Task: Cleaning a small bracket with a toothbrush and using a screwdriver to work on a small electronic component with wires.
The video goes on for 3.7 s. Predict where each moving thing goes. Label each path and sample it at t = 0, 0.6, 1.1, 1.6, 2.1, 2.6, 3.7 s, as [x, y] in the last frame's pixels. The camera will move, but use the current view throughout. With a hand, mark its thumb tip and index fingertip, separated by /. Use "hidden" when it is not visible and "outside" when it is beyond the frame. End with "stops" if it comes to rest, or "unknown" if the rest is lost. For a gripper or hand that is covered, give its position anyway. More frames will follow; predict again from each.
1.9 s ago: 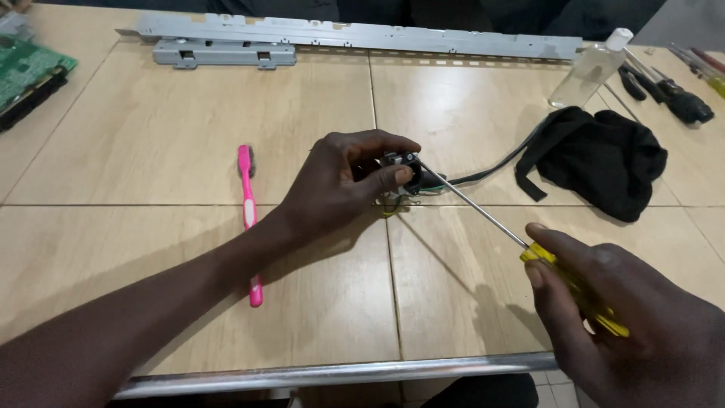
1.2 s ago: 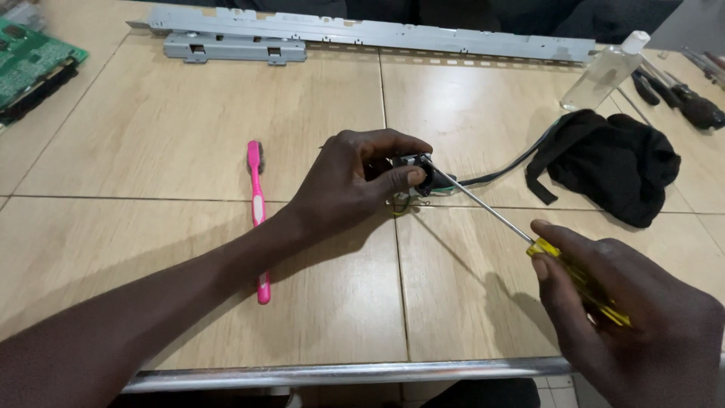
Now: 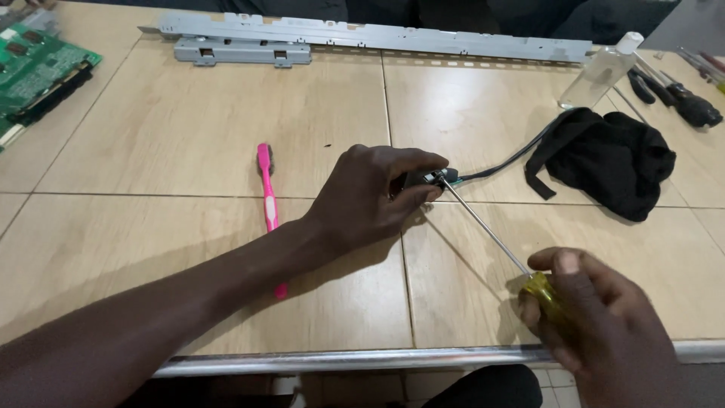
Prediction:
yellow-handled screwdriver: [526, 273] [523, 287] [527, 289] [516, 271] [507, 288] [520, 300] [532, 169]
black power socket with metal bracket and wires: [426, 180] [428, 188] [431, 184] [435, 207] [434, 213] [435, 215] [439, 190]
left hand: [442, 192]/[447, 169] [439, 200]/[453, 174] [437, 208]/[437, 101] [435, 217]/[464, 217] [441, 224]/[457, 218] [444, 232]/[458, 222] [438, 212]/[461, 186]
right hand: [547, 285]/[543, 271] [546, 294]/[527, 288] [523, 302]/[519, 286] [569, 320]/[545, 261] [551, 318]/[527, 282] [556, 321]/[529, 285] [529, 189]/[524, 159]

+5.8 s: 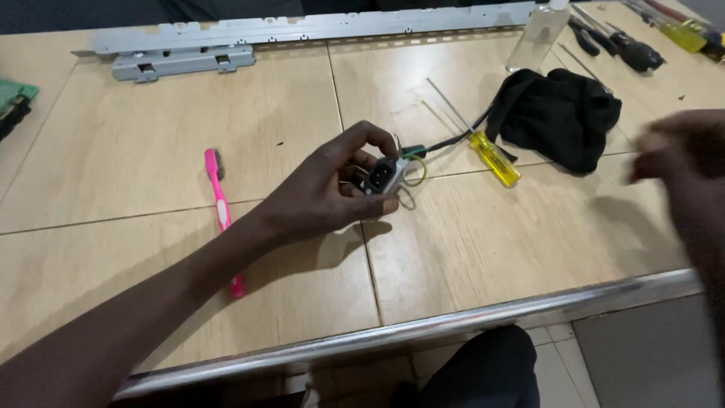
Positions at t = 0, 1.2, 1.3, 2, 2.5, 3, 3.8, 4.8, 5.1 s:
yellow-handled screwdriver: [473, 135] [473, 135] [473, 135] [473, 135] [473, 135] [473, 135] [460, 143] [506, 202] [503, 203]
black power socket with metal bracket and wires: [385, 176] [390, 183] [390, 185] [391, 186] [388, 190] [388, 185] [378, 182] [368, 171] [368, 174]
left hand: [398, 206]/[395, 164] [400, 203]/[394, 177] [400, 206]/[395, 178] [400, 206]/[410, 175] [400, 199]/[405, 173] [404, 202]/[400, 168] [388, 193]/[396, 167] [380, 185]/[385, 156] [380, 186]/[384, 158]
right hand: [617, 142]/[622, 138] [405, 179]/[403, 167] [402, 178]/[405, 165] [400, 178]/[402, 165] [398, 185]/[401, 171] [405, 185]/[405, 170] [522, 164]/[513, 153] [571, 209]/[570, 201] [567, 212]/[568, 201]

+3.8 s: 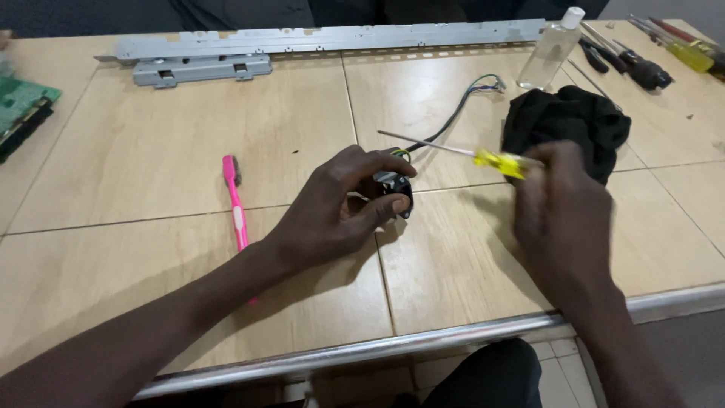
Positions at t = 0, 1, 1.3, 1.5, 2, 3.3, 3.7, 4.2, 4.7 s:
yellow-handled screwdriver: [476, 154] [520, 213] [517, 214] [516, 215] [499, 233] [485, 247] [525, 229] [425, 188] [433, 191]
black power socket with metal bracket and wires: [394, 189] [385, 179] [385, 181] [385, 181] [379, 186] [381, 184] [398, 217] [409, 196] [379, 182]
left hand: [405, 201]/[413, 176] [396, 193]/[401, 165] [397, 194]/[400, 166] [396, 195]/[401, 167] [393, 204]/[395, 176] [398, 199]/[398, 172] [393, 215]/[399, 196] [393, 185]/[366, 148] [368, 148]/[387, 185]
right hand: [535, 176]/[525, 164] [584, 221]/[582, 214] [580, 224]/[581, 213] [577, 228]/[578, 215] [551, 220]/[546, 246] [497, 265]/[489, 249] [512, 250]/[507, 251] [416, 206]/[419, 207] [419, 203]/[420, 184]

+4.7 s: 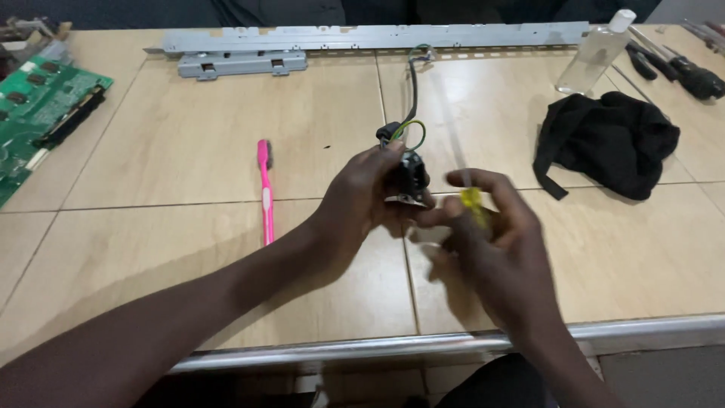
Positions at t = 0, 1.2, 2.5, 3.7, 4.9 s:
yellow-handled screwdriver: [468, 187] [451, 277] [477, 285] [465, 302] [530, 292]
black power socket with metal bracket and wires: [410, 177] [373, 176] [384, 195] [382, 198] [368, 192]
left hand: [401, 142]/[417, 180] [374, 119]/[367, 175] [394, 161]/[393, 182] [382, 168]/[379, 184] [381, 160]/[376, 190]
right hand: [449, 199]/[450, 181] [465, 287]/[427, 255] [485, 312]/[474, 287] [467, 328]/[459, 288] [527, 302]/[507, 282]

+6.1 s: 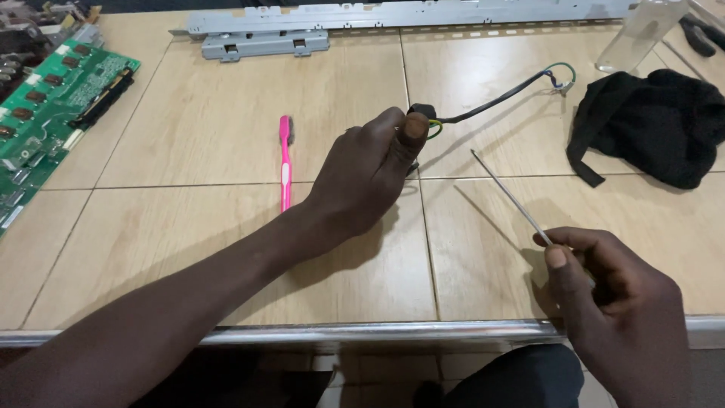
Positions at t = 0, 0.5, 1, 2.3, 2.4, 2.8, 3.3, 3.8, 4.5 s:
yellow-handled screwdriver: [547, 241] [551, 244] [487, 257] [477, 260] [486, 268] [510, 273] [522, 258] [506, 275] [509, 286]
black power socket with metal bracket and wires: [411, 161] [398, 150] [397, 157] [415, 171] [414, 173] [417, 172] [419, 171] [423, 180] [427, 180]
left hand: [418, 122]/[398, 162] [421, 112]/[400, 159] [392, 88]/[403, 165] [419, 115]/[397, 171] [420, 116]/[398, 170] [418, 111]/[398, 173] [420, 111]/[402, 170] [422, 134]/[416, 180] [424, 131]/[414, 173]
right hand: [555, 254]/[544, 245] [550, 264]/[549, 243] [495, 270]/[469, 243] [483, 288]/[477, 240] [486, 287]/[469, 248] [538, 260]/[501, 265] [534, 320]/[506, 244] [518, 294]/[497, 253] [531, 276]/[481, 256]

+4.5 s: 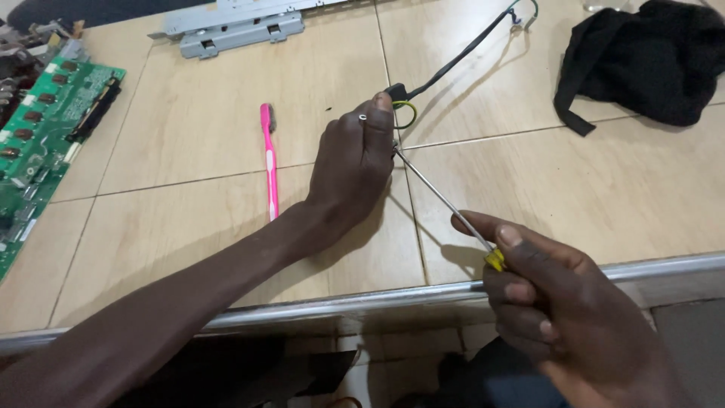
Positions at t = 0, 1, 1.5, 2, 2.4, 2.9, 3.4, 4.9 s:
yellow-handled screwdriver: [487, 247] [585, 167] [575, 169] [575, 169] [575, 169] [599, 148] outside hidden
black power socket with metal bracket and wires: [394, 150] [362, 141] [368, 130] [375, 119] [371, 118] [379, 115] [369, 108] [390, 106]
left hand: [383, 99]/[382, 144] [359, 59]/[385, 152] [386, 129]/[378, 130] [392, 122]/[390, 114] [391, 126]/[394, 108] [389, 132]/[392, 107] [383, 120]/[387, 102] [404, 121]/[407, 98]
right hand: [505, 234]/[460, 220] [576, 173]/[574, 160] [565, 183]/[570, 160] [566, 180]/[571, 165] [566, 179]/[571, 165] [598, 168]/[613, 138] outside unknown

